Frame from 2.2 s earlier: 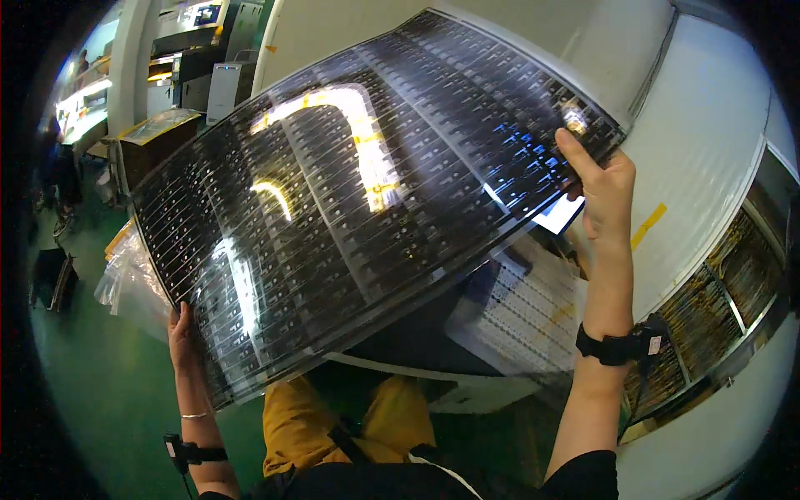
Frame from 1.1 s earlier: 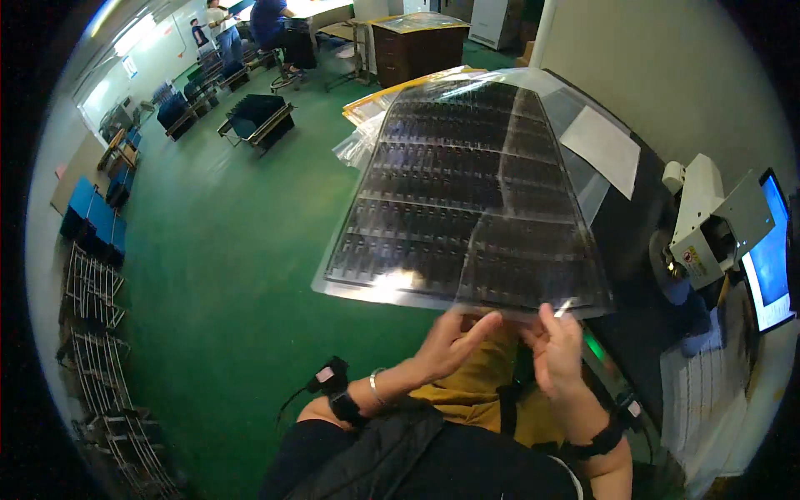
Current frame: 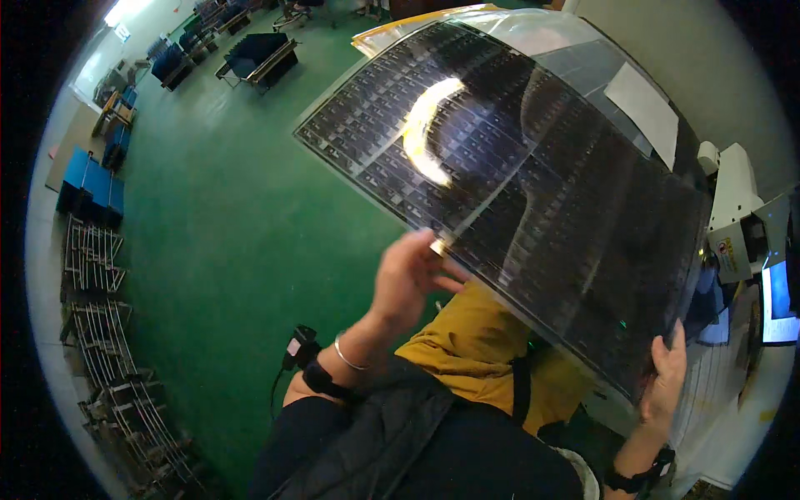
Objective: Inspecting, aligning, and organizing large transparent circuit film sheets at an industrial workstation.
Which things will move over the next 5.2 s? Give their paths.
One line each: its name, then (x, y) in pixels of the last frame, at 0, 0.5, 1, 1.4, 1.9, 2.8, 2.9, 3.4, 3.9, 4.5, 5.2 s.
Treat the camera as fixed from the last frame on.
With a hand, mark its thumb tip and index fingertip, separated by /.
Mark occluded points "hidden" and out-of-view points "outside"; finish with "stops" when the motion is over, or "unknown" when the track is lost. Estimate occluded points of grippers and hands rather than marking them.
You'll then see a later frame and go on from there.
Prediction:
black patterned circuit film sheet: (531, 194) (513, 199) (513, 191) (539, 204) (585, 213) (654, 185) (696, 155) (683, 105) (668, 66) (515, 200) (506, 214)
black patterned circuit film sheet: (531, 194) (513, 199) (513, 191) (535, 202) (572, 204) (447, 152) (447, 151) (535, 145) (532, 186) (493, 198) (506, 214)
left hand: (426, 234)/(456, 245) (385, 228)/(411, 237) (377, 220)/(388, 228) (354, 195)/(356, 196) (344, 139)/(348, 159) (283, 132)/(285, 127) (278, 135)/(279, 127) (354, 151)/(355, 141) (405, 183)/(408, 180) (397, 208)/(407, 200) (280, 211)/(311, 185)
right hand: (658, 335)/(668, 305) (676, 331)/(683, 301) (672, 338)/(681, 307) (671, 294)/(657, 279) (705, 252)/(699, 274) (776, 237)/(770, 237) unknown

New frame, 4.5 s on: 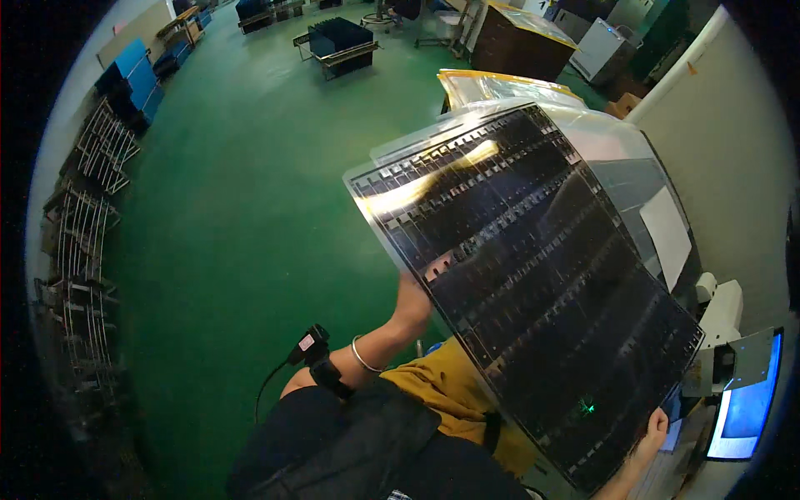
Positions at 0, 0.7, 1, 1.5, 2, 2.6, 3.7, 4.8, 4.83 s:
black patterned circuit film sheet: (538, 287) (522, 295) (562, 324) (574, 351) (587, 346) (595, 348) (599, 344) (566, 336) (568, 335)
black patterned circuit film sheet: (525, 281) (522, 295) (562, 324) (574, 351) (586, 347) (593, 349) (598, 345) (566, 336) (568, 335)
left hand: (441, 259)/(449, 253) (336, 215)/(370, 203) (398, 215)/(410, 215) (422, 215)/(435, 210) (438, 205)/(446, 205) (461, 211)/(468, 211) (466, 211)/(473, 210) (425, 195)/(429, 195) (430, 198)/(433, 196)
right hand: (658, 411)/(653, 408) (619, 442)/(625, 441) (545, 471)/(546, 458) (540, 488)/(526, 491) (558, 489)/(554, 484) (563, 485)/(559, 481) (567, 483)/(566, 478) (544, 478)/(541, 472) (547, 476)/(544, 468)

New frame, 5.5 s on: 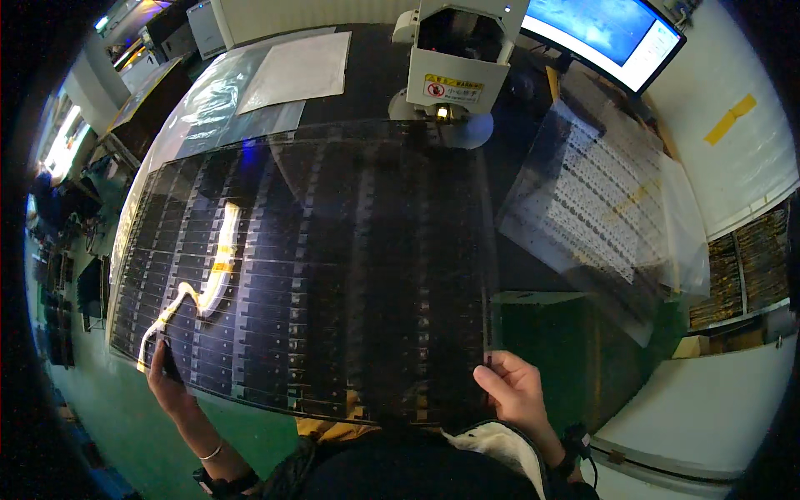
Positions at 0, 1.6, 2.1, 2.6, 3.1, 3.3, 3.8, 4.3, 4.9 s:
black patterned circuit film sheet: (298, 272) (309, 257) (297, 264) (261, 287) (246, 291) (255, 277) (292, 253) (522, 308) (538, 286)
black patterned circuit film sheet: (298, 269) (309, 251) (296, 260) (260, 283) (244, 289) (253, 275) (292, 253) (522, 308) (538, 286)
left hand: (156, 345)/(162, 332) (166, 333)/(174, 318) (165, 336)/(167, 322) (157, 365)/(151, 356) (171, 369)/(159, 362) (170, 371)/(159, 365) (187, 389)/(180, 375) (336, 390)/(327, 389) (360, 357)/(348, 375)
right hand: (478, 369)/(473, 362) (493, 346)/(488, 341) (491, 346)/(483, 334) (503, 381)/(487, 388) (480, 370)/(465, 354) (453, 356)/(448, 345) (489, 332)/(493, 324) (666, 396)/(669, 384) (670, 396)/(676, 382)

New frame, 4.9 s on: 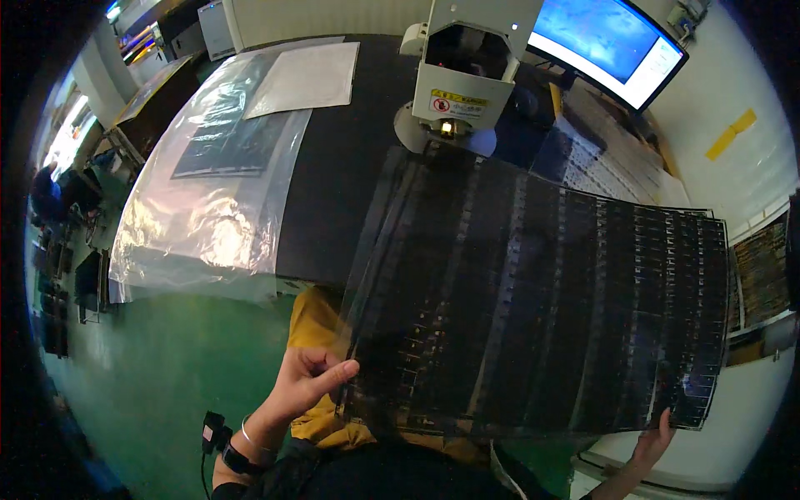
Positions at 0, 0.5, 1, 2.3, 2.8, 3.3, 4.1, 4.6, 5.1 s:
black patterned circuit film sheet: (538, 300) (537, 285) (535, 281) (539, 287) (542, 304) (538, 296) (537, 294) (539, 293) (675, 220)
black patterned circuit film sheet: (538, 300) (537, 285) (535, 281) (539, 287) (542, 304) (538, 296) (537, 294) (539, 293) (675, 220)
left hand: (357, 366)/(344, 383) (360, 335)/(344, 355) (356, 326)/(342, 346) (355, 334)/(353, 363) (370, 355)/(353, 382) (375, 334)/(352, 355) (368, 333)/(350, 351) (368, 331)/(366, 337) (329, 273)/(327, 230)

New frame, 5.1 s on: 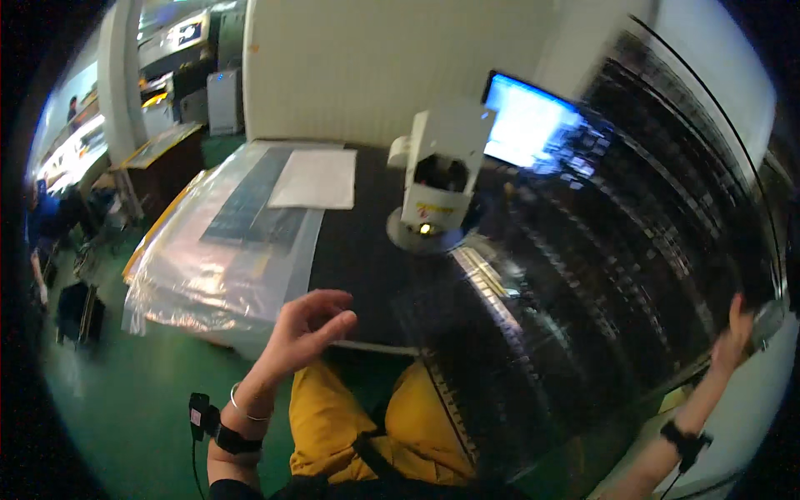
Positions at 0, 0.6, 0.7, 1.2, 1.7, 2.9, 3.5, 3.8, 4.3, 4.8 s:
black patterned circuit film sheet: (606, 275) (432, 160) (388, 181) (247, 284) (288, 339) (317, 321) stops
black patterned circuit film sheet: (606, 275) (432, 160) (388, 181) (247, 284) (288, 339) (317, 322) stops
left hand: (353, 321)/(348, 297) (308, 294)/(302, 265) (262, 287)/(258, 267) (167, 351)/(162, 339) (184, 389)/(179, 378) (175, 381)/(176, 380) (181, 378)/(181, 371) (182, 377)/(183, 373) (182, 375)/(182, 372) (189, 368)/(185, 365)
right hand: (734, 303)/(735, 293) (676, 67)/(662, 63) (629, 30)/(615, 25) (487, 362)/(483, 329) (425, 419)/(417, 407) (459, 388)/(458, 395) (462, 379)/(460, 387) (463, 378)/(461, 385) (463, 378)/(460, 385) (456, 384)/(455, 390)

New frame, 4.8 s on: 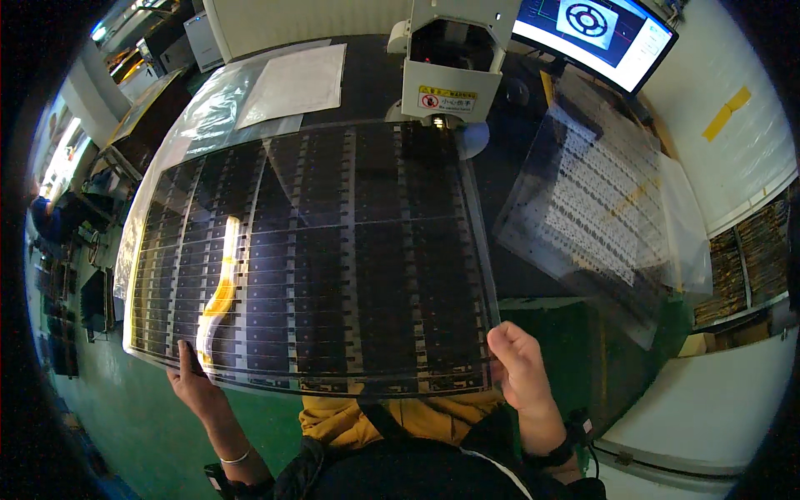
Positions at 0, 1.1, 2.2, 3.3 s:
left hand: (177, 346)/(176, 341) (178, 357)/(182, 344) (181, 348)/(182, 335) (182, 345)/(189, 330)
right hand: (485, 337)/(484, 344) (490, 360)/(482, 359) (504, 350)/(500, 347) (506, 346)/(500, 341)

